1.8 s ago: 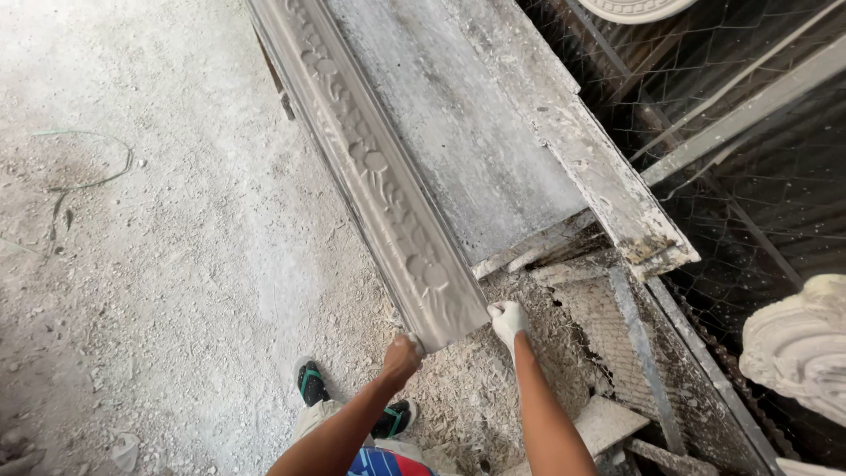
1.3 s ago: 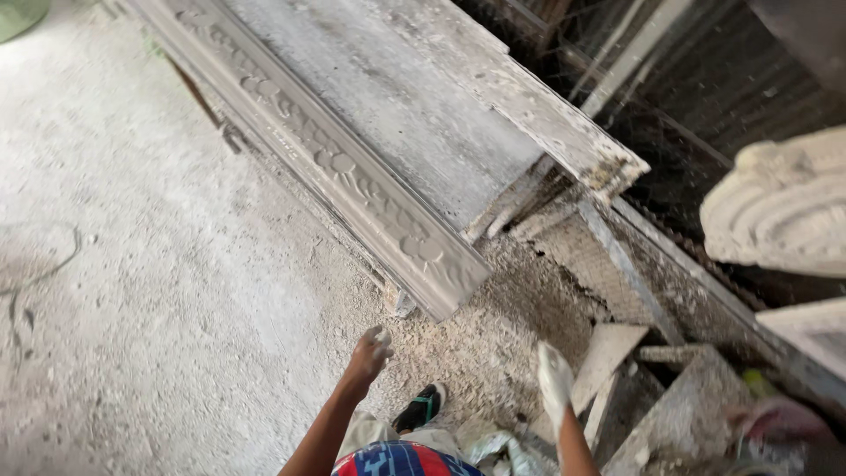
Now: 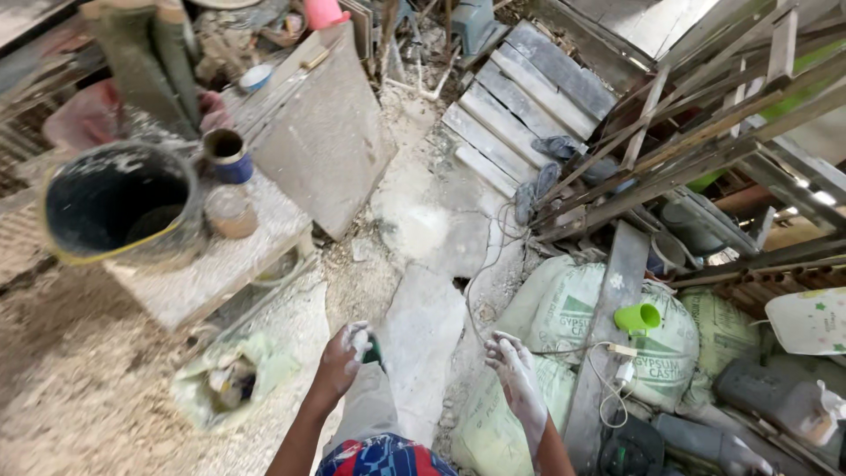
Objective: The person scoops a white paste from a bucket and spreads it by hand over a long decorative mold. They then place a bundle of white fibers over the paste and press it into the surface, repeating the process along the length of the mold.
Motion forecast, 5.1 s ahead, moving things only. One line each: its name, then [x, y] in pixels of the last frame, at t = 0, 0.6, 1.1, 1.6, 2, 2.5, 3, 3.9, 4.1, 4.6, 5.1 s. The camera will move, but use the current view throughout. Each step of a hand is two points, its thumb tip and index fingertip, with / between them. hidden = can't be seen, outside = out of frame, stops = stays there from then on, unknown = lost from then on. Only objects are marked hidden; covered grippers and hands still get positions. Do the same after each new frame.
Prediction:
left hand: [363, 339]/[367, 327] [454, 158]/[457, 154] [483, 109]/[478, 108] [499, 63]/[490, 54] [489, 13]/[484, 6] [503, 47]/[491, 51] [487, 89]/[479, 91] [411, 123]/[402, 130] [406, 123]/[398, 129] [381, 107]/[371, 112] [376, 100]/[378, 105]
right hand: [503, 341]/[495, 333] [557, 193]/[550, 189] [580, 90]/[570, 92] outside outside outside [478, 22]/[475, 32] [391, 135]/[388, 139] [369, 135]/[366, 141] [379, 107]/[373, 114] [375, 117]/[375, 122]

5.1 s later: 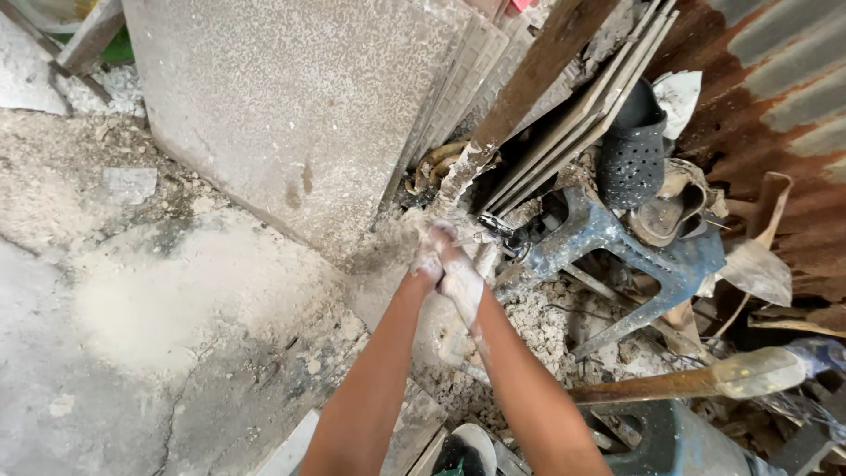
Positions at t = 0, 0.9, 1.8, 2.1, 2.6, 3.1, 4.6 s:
left hand: [453, 223]/[448, 232] [434, 221]/[436, 229] [462, 260]/[447, 265] [434, 214]/[436, 223] [436, 233]/[435, 232] [520, 256]/[498, 246] unknown
right hand: [422, 227]/[418, 232] [422, 248]/[421, 245] [401, 207]/[396, 208] [415, 198]/[413, 197] [403, 256]/[411, 251] [425, 242]/[417, 252] unknown

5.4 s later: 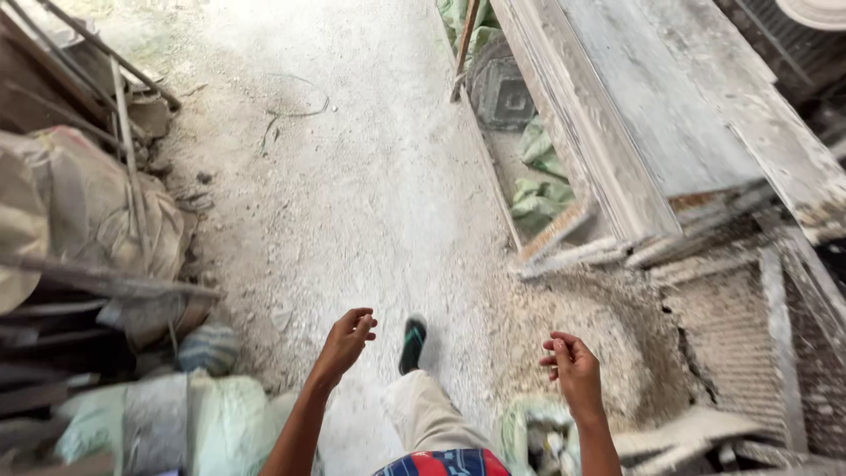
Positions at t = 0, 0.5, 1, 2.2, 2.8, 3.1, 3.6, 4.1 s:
left hand: [368, 316]/[372, 311] [325, 151]/[319, 170] outside outside outside outside outside outside
right hand: [557, 339]/[549, 335] [477, 124]/[491, 129] outside outside outside outside outside outside

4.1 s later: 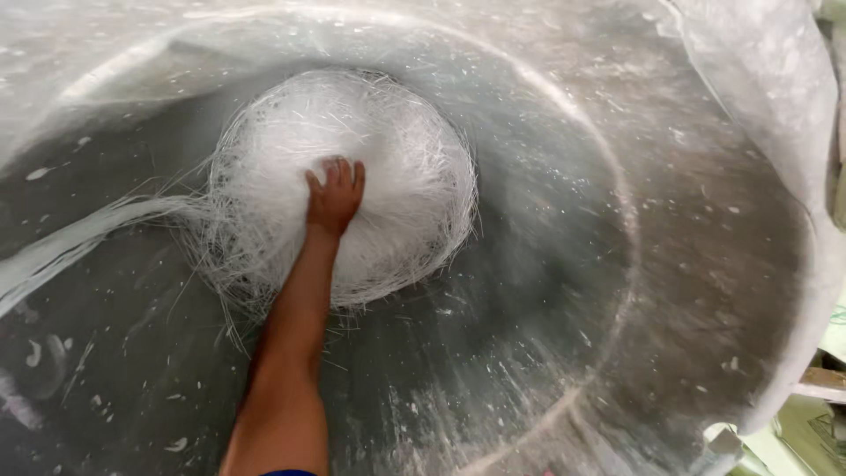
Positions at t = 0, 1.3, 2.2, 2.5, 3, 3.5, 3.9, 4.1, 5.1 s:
left hand: [359, 178]/[367, 145] [452, 401]/[511, 329] unknown

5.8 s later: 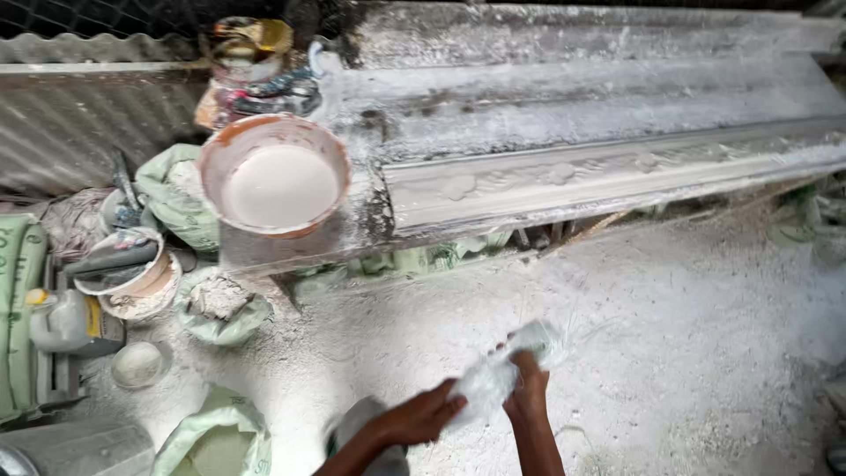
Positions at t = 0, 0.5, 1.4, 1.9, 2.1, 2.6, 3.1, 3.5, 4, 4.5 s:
bundle of white fibers: [502, 373] [526, 199] [521, 172] [615, 148] [602, 169] [584, 162] [586, 172] [505, 178] [566, 178] [626, 108]
left hand: [464, 401]/[462, 390] [432, 208]/[434, 211] [417, 166]/[410, 149] [391, 199]/[389, 197] [391, 198]/[378, 183] [412, 207]/[406, 212] [360, 240]/[352, 237] [446, 196]/[446, 197] [405, 190]/[395, 178] [426, 209]/[414, 213]
right hand: [512, 350]/[511, 332] [551, 188]/[560, 184] [515, 166]/[520, 153] [619, 135]/[621, 145] [603, 161]/[608, 168] [593, 157]/[589, 159] [591, 168]/[592, 168] [506, 187]/[506, 171] [568, 165]/[570, 167] [628, 97]/[634, 98]

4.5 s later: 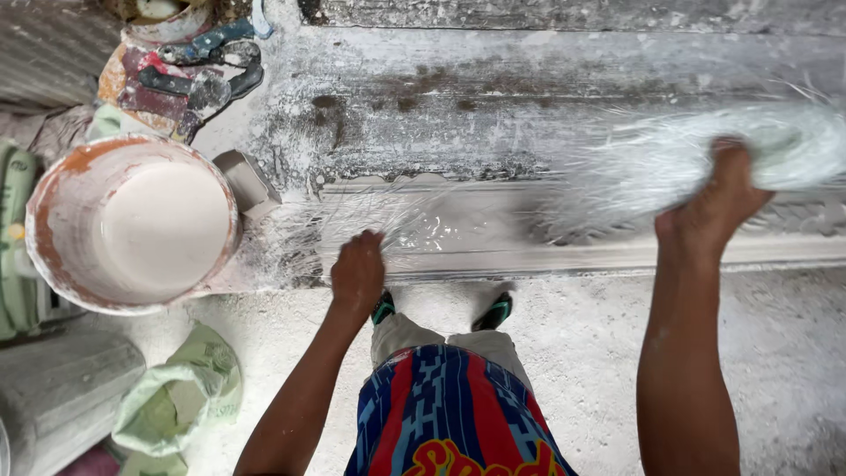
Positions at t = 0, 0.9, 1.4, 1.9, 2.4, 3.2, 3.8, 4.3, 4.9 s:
bundle of white fibers: [707, 156] [608, 205] [718, 168] [779, 144] [777, 187] [783, 187] [826, 160] outside outside
left hand: [378, 242]/[368, 238] [517, 244]/[503, 226] [452, 245]/[423, 236] [459, 243]/[447, 241] [518, 256]/[521, 256] [546, 245]/[523, 244] [571, 238]/[548, 229] [556, 246]/[547, 237] [592, 238]/[574, 240]
right hand: [716, 141]/[728, 139] [642, 187]/[639, 177] [725, 160]/[721, 162] [820, 136]/[812, 136] [809, 192]/[787, 167] [784, 186]/[777, 184] [841, 148]/[831, 147] outside outside

